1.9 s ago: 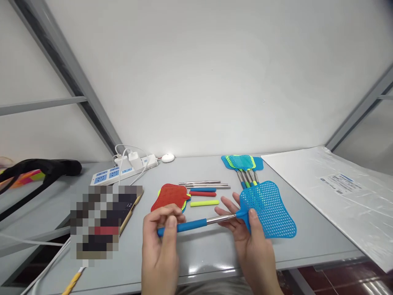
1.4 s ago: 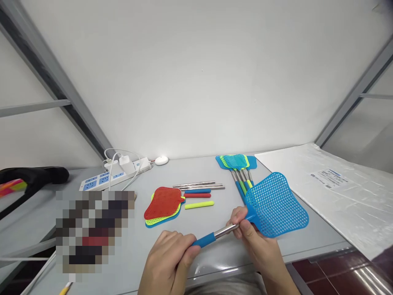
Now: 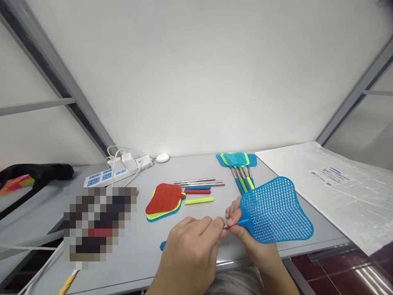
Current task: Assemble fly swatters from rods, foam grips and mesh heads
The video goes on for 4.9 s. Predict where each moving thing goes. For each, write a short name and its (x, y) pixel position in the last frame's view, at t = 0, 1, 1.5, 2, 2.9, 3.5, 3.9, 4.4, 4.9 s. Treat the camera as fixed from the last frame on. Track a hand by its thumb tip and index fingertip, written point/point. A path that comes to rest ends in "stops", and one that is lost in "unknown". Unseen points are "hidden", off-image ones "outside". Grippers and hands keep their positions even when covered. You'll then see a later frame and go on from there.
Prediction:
blue fly swatter: (241, 222) (235, 216) (235, 211) (229, 166) (245, 171) stops
lime green foam grip: (200, 200) (200, 200) (200, 200) (200, 200) (200, 200) (202, 207) (210, 228) (199, 224) (203, 223)
telescopic metal rod: (201, 183) (201, 183) (201, 183) (201, 183) (201, 183) (201, 183) (201, 183) (202, 184) (224, 170)
left hand: (217, 230)/(223, 234) (221, 229)/(227, 246) (226, 217)/(231, 234) unknown
right hand: (229, 224)/(230, 224) (238, 224)/(227, 218) (242, 208)/(229, 211) (243, 199)/(243, 188) (252, 185)/(252, 186) (205, 191)/(203, 187) (197, 184)/(198, 184) (192, 184)/(199, 184) (215, 179)/(213, 179)

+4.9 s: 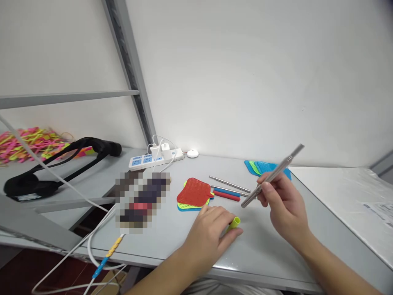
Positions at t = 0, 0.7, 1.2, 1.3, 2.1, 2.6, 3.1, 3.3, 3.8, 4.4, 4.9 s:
lime green foam grip: (233, 224) (233, 212) (228, 205) stops
telescopic metal rod: (273, 175) (242, 195) (240, 194) (245, 191) (290, 202) (287, 199) (281, 200) (269, 201) (246, 204) (244, 198) (240, 202)
red foam grip: (227, 196) (227, 196) (228, 192) (234, 185) (241, 229) (241, 230) (241, 233) (240, 230) (234, 225) stops
left hand: (239, 229)/(236, 227) (229, 221)/(235, 223) (232, 225)/(234, 219) (234, 226)/(236, 212) (246, 237)/(245, 245) (247, 235)/(247, 245) (248, 236)/(245, 247) (248, 234)/(248, 242) (233, 229)/(237, 221) (221, 193)/(225, 177) (247, 195)/(251, 197)
right hand: (265, 182)/(259, 182) (245, 198)/(241, 198) (241, 198)/(243, 201) (243, 196)/(243, 197) (290, 194)/(267, 203) (281, 192)/(270, 205) (268, 196)/(258, 207) (256, 201)/(245, 205) (237, 181)/(230, 204) (229, 184)/(239, 205) (224, 193)/(229, 207)

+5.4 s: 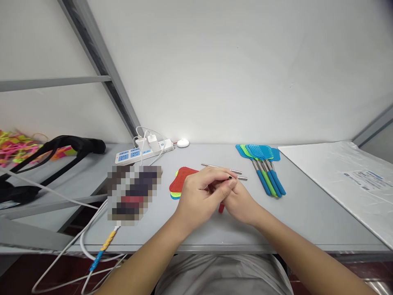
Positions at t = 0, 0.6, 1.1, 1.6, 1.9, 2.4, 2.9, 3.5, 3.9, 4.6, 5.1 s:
telescopic metal rod: (227, 184) (214, 183) (223, 197) (223, 197) (223, 197) (221, 201) (223, 195) (227, 190) (228, 191) (229, 193) (228, 195)
red foam grip: (222, 206) (236, 207) (243, 207) (243, 208) (243, 208) (241, 206) (239, 204) hidden hidden (248, 206) (249, 206)
red mesh swatter head: (181, 180) (181, 180) (191, 178) (192, 176) (193, 176) (190, 173) stops
lime green mesh swatter head: (176, 194) (176, 194) (176, 194) (194, 185) (195, 186) (198, 185) (205, 190) stops
left hand: (232, 182)/(237, 184) (211, 174)/(217, 174) (200, 192)/(192, 175) (198, 185)/(195, 177) (198, 186)/(195, 177) (194, 184)/(195, 179) (187, 180)/(194, 174) (197, 191)/(205, 185) (197, 193)/(206, 187) (200, 197)/(208, 192) (200, 199)/(209, 195)
right hand: (212, 182)/(205, 190) (213, 194)/(213, 201) (236, 205)/(230, 203) (236, 205)/(229, 202) (236, 204)/(229, 202) (230, 209)/(223, 192) (231, 202)/(230, 186) (242, 201)/(233, 196) (242, 202)/(234, 193) (242, 203)/(236, 196) (240, 206)/(234, 199)

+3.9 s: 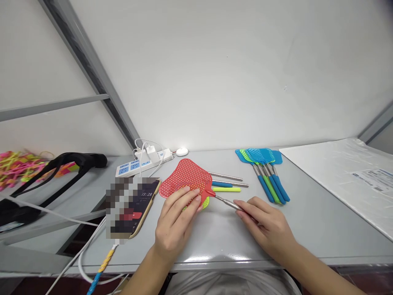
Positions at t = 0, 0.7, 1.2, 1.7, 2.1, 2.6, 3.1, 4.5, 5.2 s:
telescopic metal rod: (227, 202) (228, 204) (228, 206) (231, 202) (245, 191) (231, 207) (228, 214) (208, 212) (219, 207)
red foam grip: hidden (250, 217) (251, 218) (252, 219) (261, 208) (252, 221) hidden (236, 220) (236, 209)
red mesh swatter head: (186, 180) (186, 181) (186, 183) (193, 172) (217, 154) (191, 180) (187, 192) (159, 202) (175, 200)
left hand: (195, 206)/(202, 200) (197, 210)/(205, 206) (198, 212)/(205, 209) (203, 209)/(217, 208) (267, 231)/(277, 230) (205, 201)/(217, 195) (209, 203)/(220, 203) (185, 207)/(196, 201) (202, 203)/(207, 198)
right hand: (243, 213)/(234, 204) (243, 214)/(236, 207) (242, 218)/(235, 210) (242, 215)/(236, 209) (253, 206)/(248, 202) (241, 218)/(237, 211) (241, 224)/(235, 224) (226, 223)/(222, 220) (233, 212)/(231, 208)

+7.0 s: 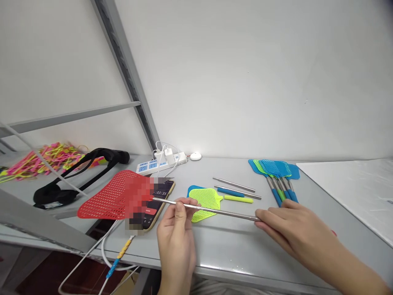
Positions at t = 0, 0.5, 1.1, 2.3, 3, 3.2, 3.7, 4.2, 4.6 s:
telescopic metal rod: (206, 209) (221, 198) (226, 187) (189, 158) (204, 156) (211, 159) (267, 166) (266, 165) (273, 178)
red foam grip: (332, 233) (376, 231) (337, 201) hidden hidden (312, 146) (370, 133) (343, 142) hidden
red mesh swatter head: (118, 197) (118, 178) (119, 172) (91, 115) (99, 144) (112, 151) (171, 162) (169, 165) (187, 175)
left hand: (180, 203)/(187, 204) (162, 183)/(168, 184) (203, 179)/(214, 181) (226, 159)/(240, 172) (173, 143)/(188, 142) (173, 149)/(186, 148) (229, 165)/(240, 170) (181, 161)/(194, 160) (200, 169)/(210, 167)
right hand: (260, 225)/(265, 230) (299, 219)/(296, 218) (268, 196)/(274, 200) (285, 195)/(290, 204) (298, 154)/(294, 154) (287, 156)/(284, 150) (278, 172)/(270, 166) (278, 172)/(273, 169) (267, 187)/(257, 176)

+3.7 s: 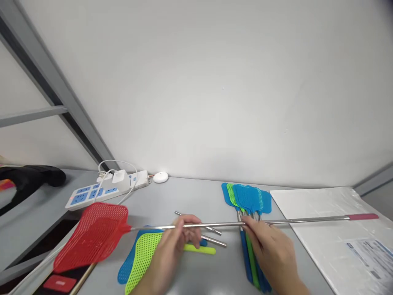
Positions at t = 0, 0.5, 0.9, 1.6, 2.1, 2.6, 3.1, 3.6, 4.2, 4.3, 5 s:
telescopic metal rod: (239, 224) (237, 227) (243, 256) (227, 240) (220, 235) (222, 251) (222, 246) (193, 228) (198, 242) (203, 239) (177, 228)
red foam grip: (362, 216) (333, 232) hidden hidden hidden hidden (277, 277) hidden hidden hidden (232, 246)
red mesh swatter head: (93, 236) (96, 233) (130, 240) (119, 203) (104, 211) (136, 225) (142, 217) (81, 210) (127, 224) (134, 223) (107, 211)
left hand: (191, 225)/(206, 228) (121, 220)/(143, 214) (149, 231)/(168, 222) (129, 202)/(156, 202) (119, 209)/(143, 207) (147, 222)/(172, 229) (156, 215)/(178, 222) (101, 203)/(120, 205) (145, 217)/(167, 224) (153, 221)/(177, 226) (122, 207)/(146, 201)
right hand: (251, 229)/(243, 220) (253, 223)/(247, 219) (238, 248)/(225, 242) (240, 244)/(241, 232) (244, 241)/(242, 228) (237, 259)/(235, 246) (231, 254)/(228, 242) (239, 247)/(239, 236) unknown

